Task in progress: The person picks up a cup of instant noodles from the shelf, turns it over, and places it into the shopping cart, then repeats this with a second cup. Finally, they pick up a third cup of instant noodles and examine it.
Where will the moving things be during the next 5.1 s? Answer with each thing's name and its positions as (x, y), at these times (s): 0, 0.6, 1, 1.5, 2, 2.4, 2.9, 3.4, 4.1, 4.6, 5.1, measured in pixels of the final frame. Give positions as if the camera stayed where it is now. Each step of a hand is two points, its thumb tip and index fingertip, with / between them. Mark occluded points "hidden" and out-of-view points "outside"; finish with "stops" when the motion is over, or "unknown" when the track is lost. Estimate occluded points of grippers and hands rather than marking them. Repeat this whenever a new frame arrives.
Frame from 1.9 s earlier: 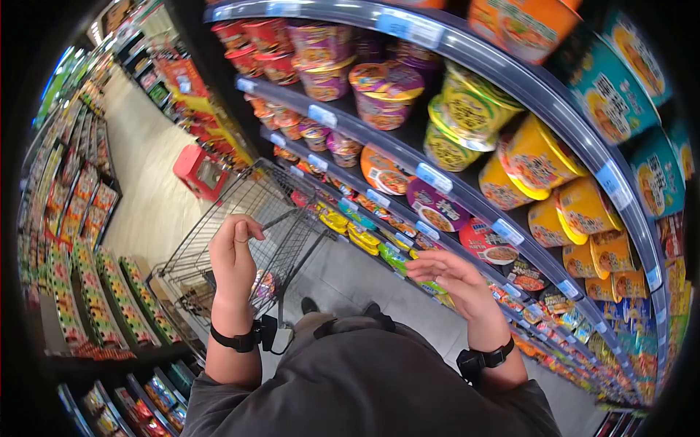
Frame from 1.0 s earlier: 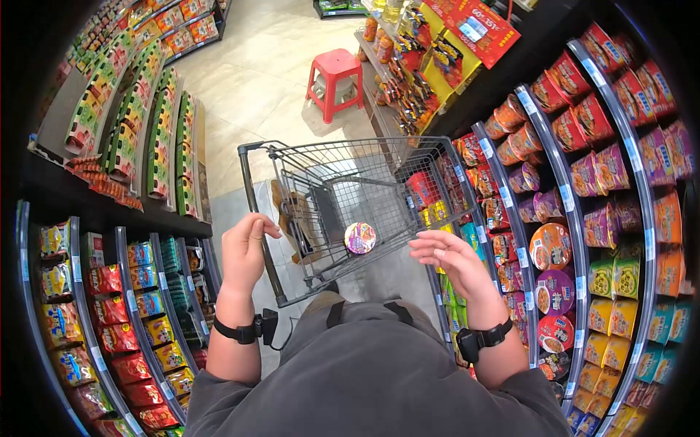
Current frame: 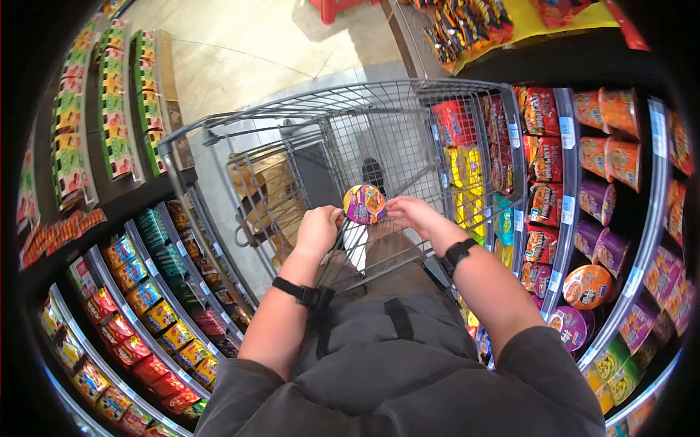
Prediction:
purple instant noodle cup: (364, 204) (365, 202) (372, 205) (367, 213) (350, 323) (411, 413) (543, 416) (590, 409) (638, 391) (649, 363) (649, 362)
left hand: (338, 211)/(338, 220) (361, 209)/(351, 202) (357, 200)/(353, 192) (337, 197)/(334, 189) (306, 333)/(297, 278) (384, 429)/(395, 389) outside/(568, 385) (569, 424)/(609, 379) (617, 394)/(651, 362) (635, 359)/(665, 326) (636, 353)/(664, 323)
right hand: (393, 204)/(385, 204) (375, 206)/(381, 200) (383, 202)/(390, 201) (387, 203)/(383, 208) (399, 302)/(384, 290) (470, 393)/(450, 385) (535, 419)/(545, 387) (555, 425)/(586, 399) (595, 418)/(625, 392) (616, 393)/(638, 366) (615, 395)/(635, 369)

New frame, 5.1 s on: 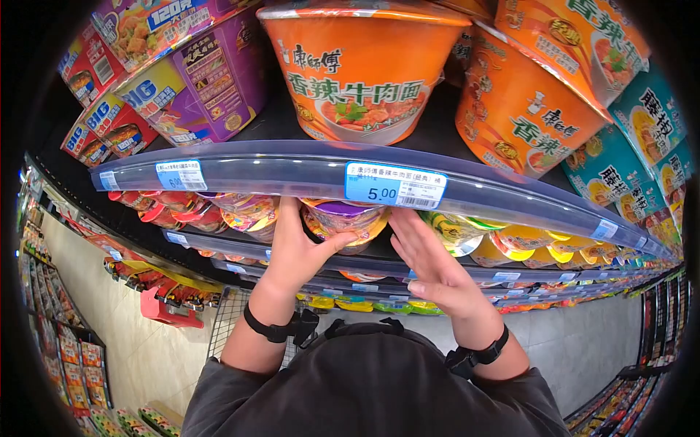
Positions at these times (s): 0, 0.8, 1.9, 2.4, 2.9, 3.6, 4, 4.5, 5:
purple instant noodle cup: (345, 214) (359, 213) stops
gray wire shopping cart: (232, 328) (232, 328) (262, 417) (281, 425) (299, 429) (325, 430) stops
left hand: (355, 238)/(307, 178) (316, 311)/(294, 287) (306, 416)/(296, 408) (323, 420)/(311, 411) (336, 430)/(323, 419) (359, 436)/(354, 423) (364, 432)/(358, 421) stops
right hand: (410, 292)/(407, 208) (499, 355)/(478, 297) outside/(472, 428) outside outside/(535, 417) (544, 428)/(534, 404) unknown

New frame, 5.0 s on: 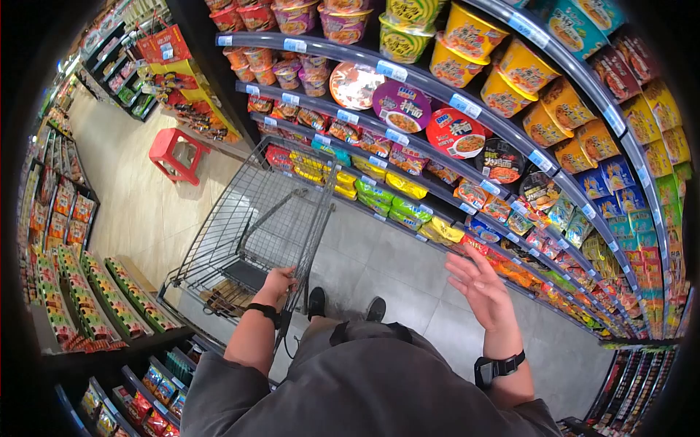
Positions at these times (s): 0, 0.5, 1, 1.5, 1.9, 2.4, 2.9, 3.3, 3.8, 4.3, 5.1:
yellow tomato noodle cup: (472, 33) (472, 33) (472, 33) (472, 33) (472, 33) (473, 37) (478, 37) (477, 82) (432, 144) (286, 221) (231, 265)
left hand: (294, 280)/(295, 266) (302, 277)/(293, 269) (306, 265)/(299, 256) (377, 115)/(380, 98) (448, 46)/(449, 21) (450, 41)/(449, 16) (455, 54)/(444, 21) (459, 118)/(440, 68) (411, 196)/(403, 145) (274, 282)/(251, 241) (228, 295)/(219, 276)
right hand: (479, 283)/(467, 245) (538, 293)/(525, 259) (548, 277)/(536, 248) (539, 180)/(525, 153) (509, 92)/(503, 63) (502, 72)/(493, 48) (523, 93)/(506, 67) (531, 137)/(508, 115) (498, 172)/(457, 140) (367, 225)/(320, 193) (252, 257)/(244, 244)

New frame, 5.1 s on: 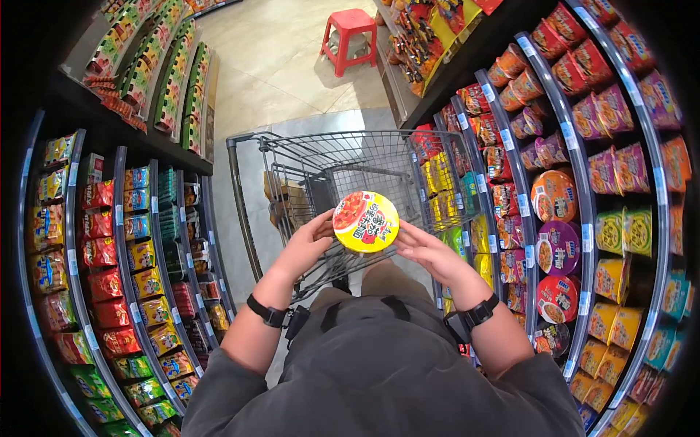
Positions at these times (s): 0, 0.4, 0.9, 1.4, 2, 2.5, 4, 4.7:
yellow tomato noodle cup: (365, 222) (368, 216) (364, 235) (357, 234) (358, 233) (358, 233) hidden hidden
left hand: (331, 240)/(336, 210) (346, 221)/(350, 217) (353, 244)/(353, 245) (348, 246)/(347, 248) (328, 222)/(330, 214) (318, 224)/(327, 217) (564, 338)/(571, 331) (623, 322)/(634, 310)
right hand: (406, 251)/(397, 221) (388, 215)/(381, 208) (375, 227)/(373, 223) (368, 230)/(367, 226) (426, 210)/(418, 207) (476, 297)/(470, 288) (547, 410)/(551, 396) unknown

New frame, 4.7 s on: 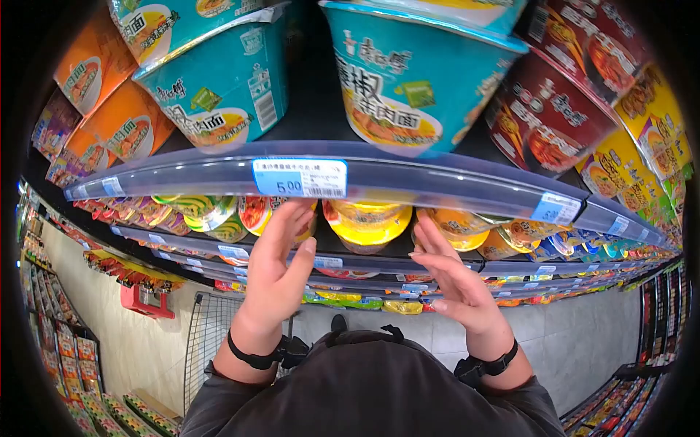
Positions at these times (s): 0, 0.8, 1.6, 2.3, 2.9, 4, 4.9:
yellow tomato noodle cup: (369, 214) (370, 221) (367, 379) outside outside (259, 402) (262, 400)
left hand: (311, 245)/(301, 197) (318, 257)/(303, 197) (342, 431)/(321, 402) outside outside (254, 410)/(258, 408) (255, 408)/(259, 407)

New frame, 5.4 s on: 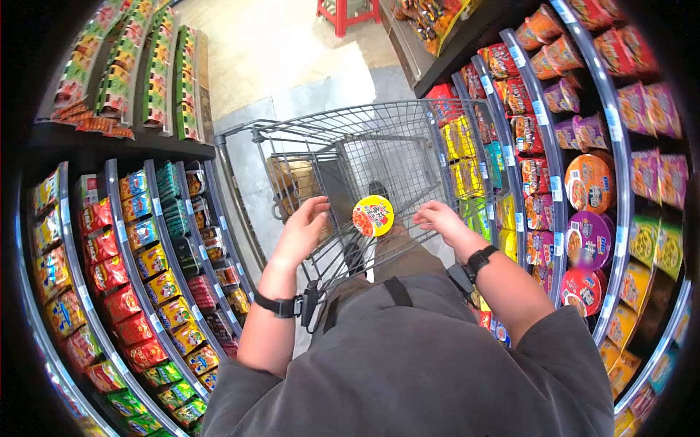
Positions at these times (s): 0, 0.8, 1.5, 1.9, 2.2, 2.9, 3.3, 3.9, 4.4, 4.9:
golden braised beef noodle cup: (620, 375) (620, 375) (620, 375) (620, 375) (620, 375) (620, 375) (617, 377) (602, 395) (562, 407) (530, 394)
left hand: (324, 214)/(325, 200) (351, 288)/(357, 272) (519, 349)/(526, 338) (545, 370)/(551, 362) (569, 377)/(577, 370) (625, 365)/(636, 358) (622, 365)/(632, 357) (595, 396)/(612, 386) (547, 409)/(571, 397) (509, 408)/(537, 391)
right hand: (419, 211)/(417, 212) (489, 308)/(488, 307) (520, 393)/(520, 392) (526, 407)/(525, 407) (544, 403)/(543, 403) (594, 407)/(605, 399) (598, 403)/(612, 393) (571, 424)/(591, 407) (541, 429)/(557, 416) (527, 402)/(529, 396)

